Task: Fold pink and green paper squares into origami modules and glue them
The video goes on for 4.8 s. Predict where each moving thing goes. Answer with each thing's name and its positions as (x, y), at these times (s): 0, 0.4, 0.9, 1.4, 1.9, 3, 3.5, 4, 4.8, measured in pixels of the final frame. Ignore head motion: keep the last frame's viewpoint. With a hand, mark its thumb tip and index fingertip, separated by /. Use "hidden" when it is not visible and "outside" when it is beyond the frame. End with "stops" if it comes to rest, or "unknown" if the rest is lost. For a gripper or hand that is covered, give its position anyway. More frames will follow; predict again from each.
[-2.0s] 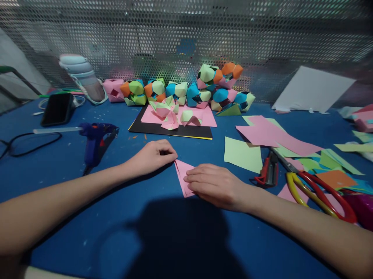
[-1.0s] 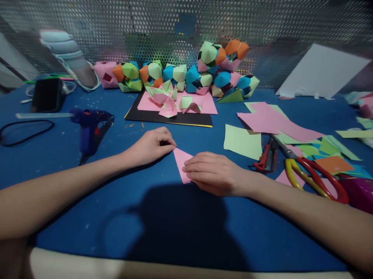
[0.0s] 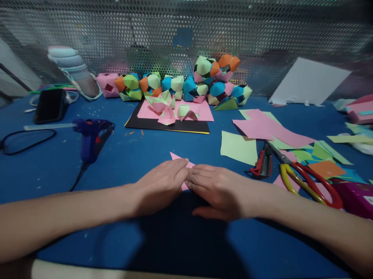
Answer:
pink origami paper square: (186, 169) (187, 168) (194, 174) (192, 173) (191, 173) (188, 167) (181, 145) (189, 148) (188, 153)
left hand: (181, 182)/(189, 172) (181, 176)/(186, 171) (183, 179)/(184, 180) (183, 179)/(185, 174) (180, 179)/(172, 172) (181, 163)/(181, 161) (178, 158)/(176, 148) (185, 162)/(176, 153) (170, 143)/(168, 147)
right hand: (193, 213)/(188, 193) (192, 211)/(187, 189) (216, 196)/(232, 200) (193, 210)/(200, 171) (203, 218)/(217, 195) (202, 173)/(201, 157) (192, 159)/(196, 163) (201, 157)/(199, 158) (202, 149)/(206, 153)

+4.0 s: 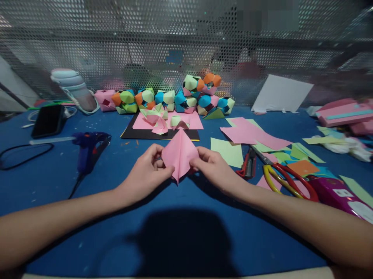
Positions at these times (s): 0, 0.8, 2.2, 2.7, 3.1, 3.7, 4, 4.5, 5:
pink origami paper square: (180, 155) (180, 160) (176, 169) stops
left hand: (176, 167)/(168, 159) (163, 151)/(161, 155) (157, 157)/(156, 160) (158, 157)/(156, 160) (157, 158)/(156, 160) (154, 155)/(159, 157) (162, 160)/(166, 164) (175, 174)/(167, 169) (178, 178)/(166, 170)
right hand: (190, 162)/(189, 164) (192, 155)/(196, 159) (191, 168)/(181, 171) (193, 169)/(184, 177) (191, 171)/(184, 178) stops

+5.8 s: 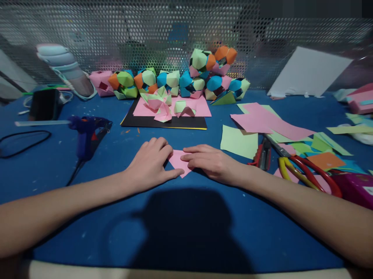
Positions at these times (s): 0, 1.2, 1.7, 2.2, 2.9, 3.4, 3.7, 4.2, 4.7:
pink origami paper square: (180, 161) (181, 161) (182, 164) (186, 161) (187, 160) (188, 160) (187, 159) (183, 157) (179, 154)
left hand: (182, 172)/(169, 160) (183, 174)/(171, 160) (184, 174)/(182, 161) (183, 175)/(169, 162) (183, 173)/(170, 157) (183, 172)/(172, 159) (181, 173)/(179, 145) (174, 163)/(179, 145) (179, 156)/(179, 148)
right hand: (196, 165)/(188, 170) (200, 169)/(190, 171) (195, 165)/(183, 158) (211, 170)/(211, 169) (215, 171)/(213, 171) (222, 167)/(223, 169) (217, 152)/(217, 153) (197, 159)/(197, 157) (193, 149)/(188, 151)

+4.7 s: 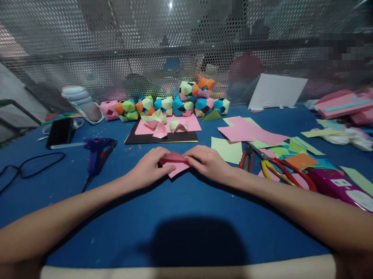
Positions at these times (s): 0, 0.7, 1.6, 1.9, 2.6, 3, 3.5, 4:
pink origami paper square: (175, 164) (181, 162) (188, 164) (187, 165) (185, 167) (185, 167) (185, 168) (186, 165)
left hand: (175, 165)/(175, 159) (171, 157)/(169, 161) (163, 152)/(157, 162) (172, 156)/(171, 158) (167, 163)/(165, 163) (172, 160)/(170, 161) (169, 160)/(168, 160) (154, 139)/(147, 151)
right hand: (185, 159)/(183, 161) (186, 155)/(185, 152) (194, 155)/(191, 152) (192, 155)/(190, 153) (190, 158)/(188, 155) (189, 156)/(188, 155) (190, 157)/(188, 155) (193, 153)/(192, 155)

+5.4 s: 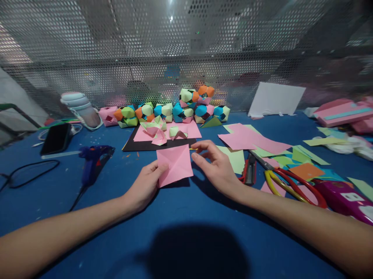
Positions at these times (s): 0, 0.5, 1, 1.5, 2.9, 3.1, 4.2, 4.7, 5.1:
pink origami paper square: (174, 164) (179, 172) (181, 171) (180, 169) (182, 184) (183, 183) (177, 179) (177, 181) (179, 190)
left hand: (171, 164)/(174, 162) (180, 174)/(184, 168) (180, 173)/(182, 165) (176, 172)/(178, 160) (165, 157)/(173, 164) (179, 177)/(181, 166) (173, 174)/(176, 159) (171, 167)/(176, 166) (175, 174)/(183, 175)
right hand: (192, 153)/(191, 150) (181, 178)/(183, 182) (220, 140)/(227, 151) unknown

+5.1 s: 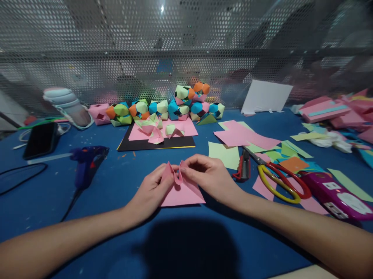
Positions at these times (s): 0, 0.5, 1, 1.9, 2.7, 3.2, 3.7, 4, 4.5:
pink origami paper square: (181, 189) (181, 192) (175, 193) (175, 191) (176, 192) (175, 192) (176, 192) (176, 192) (174, 197)
left hand: (176, 173)/(183, 174) (179, 176)/(180, 183) (176, 170)/(177, 175) (174, 170)/(174, 177) (175, 171)/(174, 178) (175, 171)/(175, 178) (177, 171)/(175, 178) (177, 173)/(175, 177) (176, 175)/(179, 180)
right hand: (181, 168)/(182, 172) (178, 167)/(178, 178) (180, 172)/(178, 180) (189, 160)/(188, 165) (200, 148)/(205, 155) (260, 114)/(262, 115) (289, 113)/(316, 122) (204, 147)/(201, 149) (181, 182)/(191, 191)

